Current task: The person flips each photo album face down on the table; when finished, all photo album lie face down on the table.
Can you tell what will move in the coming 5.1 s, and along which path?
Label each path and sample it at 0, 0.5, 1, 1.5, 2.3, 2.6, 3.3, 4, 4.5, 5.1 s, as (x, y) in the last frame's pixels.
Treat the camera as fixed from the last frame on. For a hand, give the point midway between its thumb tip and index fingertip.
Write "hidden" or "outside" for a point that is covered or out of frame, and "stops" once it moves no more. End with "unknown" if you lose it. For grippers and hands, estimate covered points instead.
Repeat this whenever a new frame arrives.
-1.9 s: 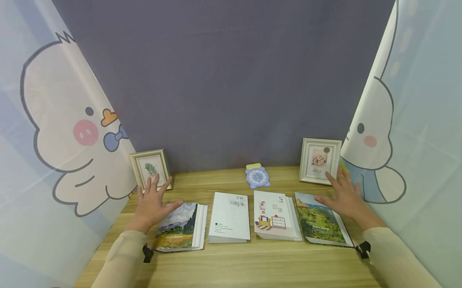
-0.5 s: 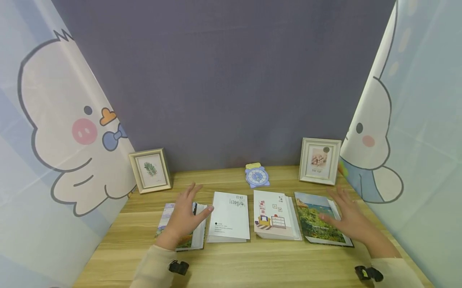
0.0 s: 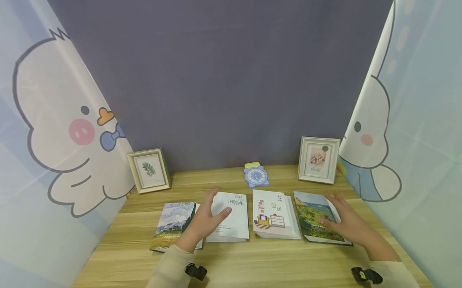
left hand: (224, 200) (245, 202) (257, 204) (268, 205) (283, 211) (288, 214) (302, 225) (307, 227) (304, 224) (305, 223)
right hand: (326, 210) (328, 213) (327, 215) (326, 217) (323, 223) (322, 225) (321, 226) (322, 225) (321, 221) (322, 218)

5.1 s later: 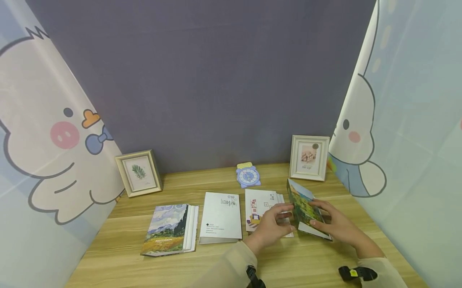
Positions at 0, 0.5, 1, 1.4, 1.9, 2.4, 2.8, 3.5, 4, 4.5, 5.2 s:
green coastal landscape photo album: (308, 209) (306, 208) (305, 207) (303, 207) (303, 207) (307, 208) (310, 210) (314, 212) (316, 215) stops
left hand: (297, 221) (298, 219) (300, 217) (302, 217) (303, 215) (306, 222) (309, 227) (316, 244) (314, 251) (313, 257) (315, 258)
right hand: (313, 216) (312, 215) (311, 213) (311, 211) (315, 207) (321, 205) (326, 205) (333, 206) (335, 211) (339, 213) (342, 217)

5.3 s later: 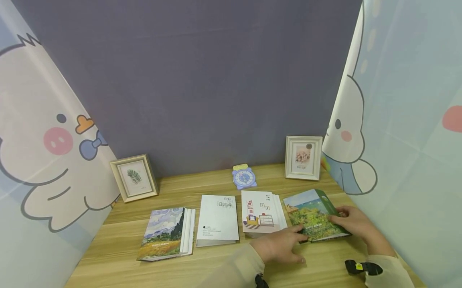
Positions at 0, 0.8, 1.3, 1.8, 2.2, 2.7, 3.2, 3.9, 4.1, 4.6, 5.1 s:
left hand: (311, 256) (312, 250) (312, 249) (302, 234) (282, 223) (259, 217) (247, 219) (245, 221) (246, 223) stops
right hand: (337, 216) (336, 217) (335, 217) (329, 207) (311, 208) (294, 207) (283, 208) (272, 218) (272, 221) stops

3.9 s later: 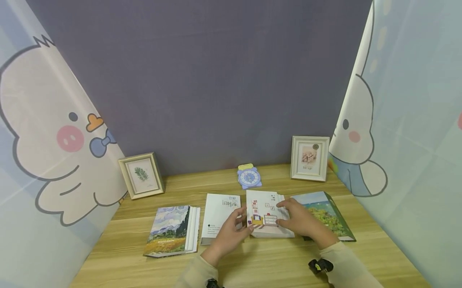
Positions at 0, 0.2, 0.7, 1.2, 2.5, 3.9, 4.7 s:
right hand: (277, 218) (277, 222) (276, 224) (277, 224) (274, 221) (268, 220) (266, 219)

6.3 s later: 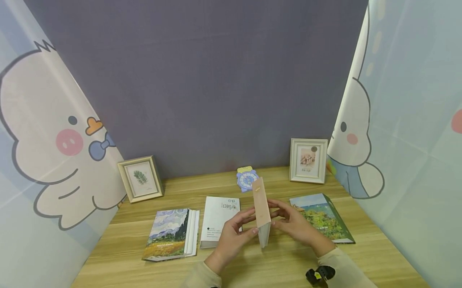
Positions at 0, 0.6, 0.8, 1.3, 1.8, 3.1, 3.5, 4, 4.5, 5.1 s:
white photo album with furniture drawing and peach spine: (262, 212) (265, 213) (265, 212) (267, 212) (269, 213) (270, 214) (270, 215) stops
left hand: (257, 224) (259, 226) (260, 226) (261, 227) (263, 226) (265, 231) (265, 232) (266, 235) (266, 239) (267, 240)
right hand: (270, 214) (273, 210) (273, 209) (276, 209) (278, 208) (282, 208) (283, 209) (285, 208) (286, 209) (288, 213)

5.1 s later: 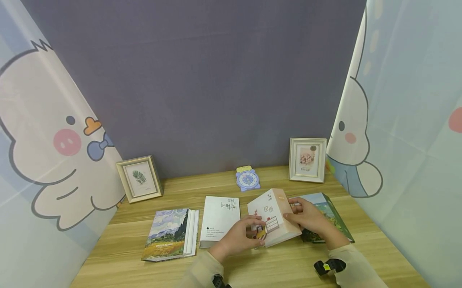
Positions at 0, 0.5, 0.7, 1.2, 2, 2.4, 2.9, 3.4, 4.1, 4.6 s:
left hand: (267, 239) (268, 241) (268, 241) (267, 241) (267, 243) (266, 243) (266, 242) (263, 236) (240, 226) (218, 220)
right hand: (288, 212) (288, 215) (288, 216) (289, 218) (289, 220) (288, 224) (288, 223) (287, 217) (268, 209) (253, 210)

